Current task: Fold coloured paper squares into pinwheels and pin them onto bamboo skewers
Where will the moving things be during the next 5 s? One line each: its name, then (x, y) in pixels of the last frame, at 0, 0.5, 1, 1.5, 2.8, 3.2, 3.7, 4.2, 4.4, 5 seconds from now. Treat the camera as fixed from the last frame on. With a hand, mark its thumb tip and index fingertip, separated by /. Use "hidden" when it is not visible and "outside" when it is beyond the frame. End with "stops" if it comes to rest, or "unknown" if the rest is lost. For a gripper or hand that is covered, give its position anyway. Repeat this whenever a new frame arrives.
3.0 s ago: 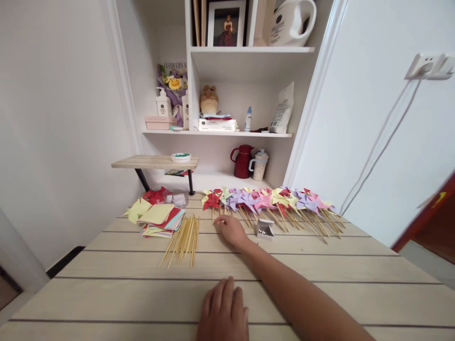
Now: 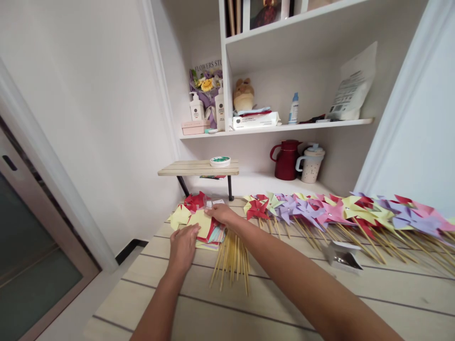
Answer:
yellow paper square: (200, 223) (207, 219) (211, 204) (196, 226) (198, 221) (202, 206) (259, 239) (292, 269) (288, 265) (283, 264)
small stack of coloured paper squares: (200, 224) (205, 221) (210, 206) (196, 228) (198, 223) (202, 207) (258, 239) (291, 265) (288, 261) (284, 262)
left hand: (194, 230)/(202, 229) (171, 226)/(176, 221) (182, 239)/(183, 222) (183, 237)/(178, 216) (185, 237)/(191, 227) (165, 230)/(153, 218) (246, 244)/(215, 214) (284, 266)/(281, 259) (278, 265)/(274, 253) (276, 267)/(273, 256)
right hand: (204, 213)/(209, 216) (211, 212)/(212, 212) (216, 206)/(216, 206) (203, 217)/(205, 217) (200, 212)/(204, 218) (209, 210)/(211, 210) (272, 238)/(268, 236) (302, 270)/(292, 254) (300, 266)/(296, 258) (289, 265)/(292, 259)

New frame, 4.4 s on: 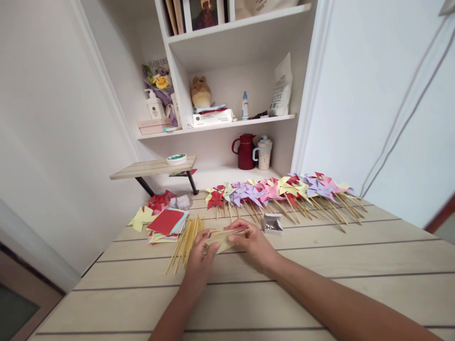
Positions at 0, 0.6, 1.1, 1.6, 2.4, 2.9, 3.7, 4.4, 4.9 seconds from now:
yellow paper square: (223, 241) (222, 241) (206, 238) (163, 213) (167, 223) (167, 223) (165, 221) (218, 194) (257, 214)
small stack of coloured paper squares: (224, 238) (223, 239) (208, 240) (163, 216) (167, 224) stops
left hand: (218, 242)/(219, 234) (218, 244)/(218, 237) (191, 236)/(194, 231) (126, 236)/(125, 230) (153, 235)/(156, 227) (155, 235)/(162, 225) (157, 235)/(163, 227) (158, 230)/(167, 226) (241, 226)/(260, 246)
right hand: (228, 239)/(230, 233) (225, 240)/(230, 236) (210, 237)/(212, 234) (169, 214)/(170, 212) (184, 208)/(183, 210) (188, 224)/(179, 229) (182, 225)/(171, 226) (231, 204)/(230, 195) (268, 208)/(270, 196)

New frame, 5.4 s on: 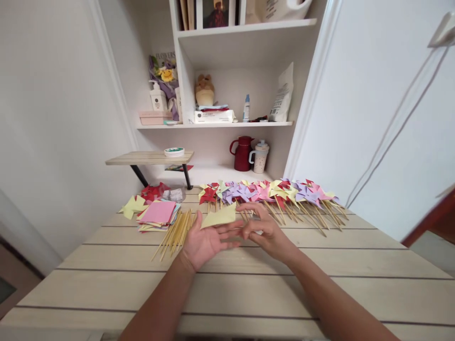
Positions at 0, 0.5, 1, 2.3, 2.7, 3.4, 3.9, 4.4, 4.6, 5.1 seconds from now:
yellow paper square: (220, 217) (214, 206) (235, 215) (218, 209) (222, 209) (227, 209) (216, 206) (222, 211) (223, 209) (224, 213)
left hand: (204, 209)/(234, 218) (218, 215)/(224, 213) (222, 213)/(234, 210) (209, 210)/(213, 200) (215, 210)/(222, 202) (225, 215)/(229, 207) (212, 210)/(215, 201) (217, 212)/(220, 203) (219, 213)/(223, 204) (228, 220)/(230, 210)
right hand: (243, 230)/(244, 243) (240, 220)/(241, 202) (247, 214)/(247, 203) (229, 234)/(222, 224) (232, 228)/(227, 225) (236, 217)/(236, 224) (236, 228)/(226, 219) (235, 227)/(230, 221) (233, 224)/(232, 226) (233, 222)/(235, 227)

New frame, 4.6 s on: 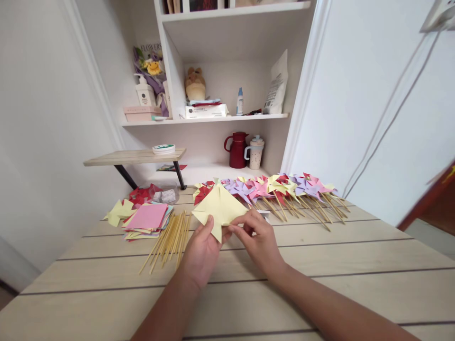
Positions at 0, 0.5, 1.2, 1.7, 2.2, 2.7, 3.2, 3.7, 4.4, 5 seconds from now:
yellow paper square: (220, 208) (221, 213) (216, 215) (229, 231) (239, 216) (234, 220) (232, 220) (231, 221) (227, 222) (231, 220)
left hand: (215, 214)/(220, 203) (226, 221)/(228, 210) (220, 220)/(220, 222) (232, 235)/(234, 230) (218, 215)/(217, 209) (231, 226)/(229, 225) (228, 225)/(226, 226) (228, 221)/(231, 222) (232, 227)/(232, 224) (229, 221)/(235, 223)
right hand: (232, 225)/(231, 228) (231, 223)/(233, 229) (235, 222)/(238, 206) (232, 230)/(229, 223) (242, 214)/(239, 210) (236, 219)/(236, 215) (238, 214)/(236, 223) (233, 220)/(232, 220) (233, 219)/(231, 225) (234, 219)/(231, 218)

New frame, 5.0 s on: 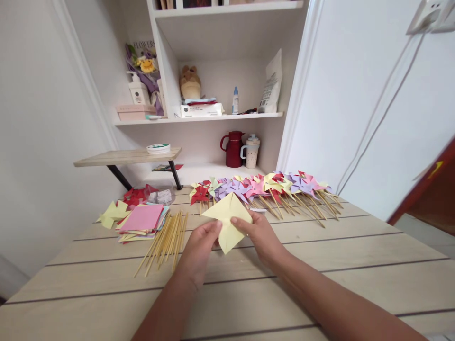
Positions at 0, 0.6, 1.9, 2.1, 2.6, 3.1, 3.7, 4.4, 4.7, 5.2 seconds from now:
yellow paper square: (227, 220) (225, 223) (212, 216) (213, 216) (216, 219) (213, 216) (219, 215) (220, 217) (219, 216) (228, 227)
left hand: (225, 221)/(231, 222) (226, 223)/(226, 227) (216, 218)/(215, 221) (217, 219)/(215, 221) (219, 221)/(216, 222) (213, 219)/(214, 222) (221, 222)/(217, 223) (224, 224)/(219, 226) (221, 222)/(219, 226) (218, 229)/(226, 226)
right hand: (230, 219)/(227, 218) (228, 223)/(226, 223) (223, 232)/(225, 236) (224, 227)/(227, 234) (224, 227)/(230, 235) (224, 231)/(223, 229) (225, 228)/(228, 234) (224, 225)/(229, 232) (226, 225)/(230, 227) (232, 225)/(239, 197)

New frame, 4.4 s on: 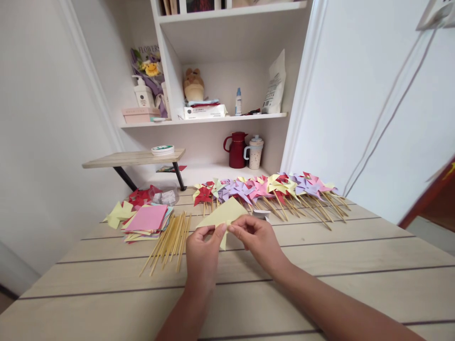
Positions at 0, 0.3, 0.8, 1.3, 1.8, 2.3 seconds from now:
yellow paper square: (223, 218) (222, 217) (232, 228) (235, 232) (242, 219) (229, 227)
left hand: (228, 225)/(222, 227) (224, 223)/(222, 227) (221, 230)/(229, 228) (225, 230)/(232, 229) (208, 230)/(210, 227) (234, 241)/(229, 230)
right hand: (228, 226)/(233, 233) (230, 226)/(233, 229) (235, 227)/(242, 198) (240, 227)/(235, 231) (243, 221)/(236, 215) (228, 233)/(222, 226)

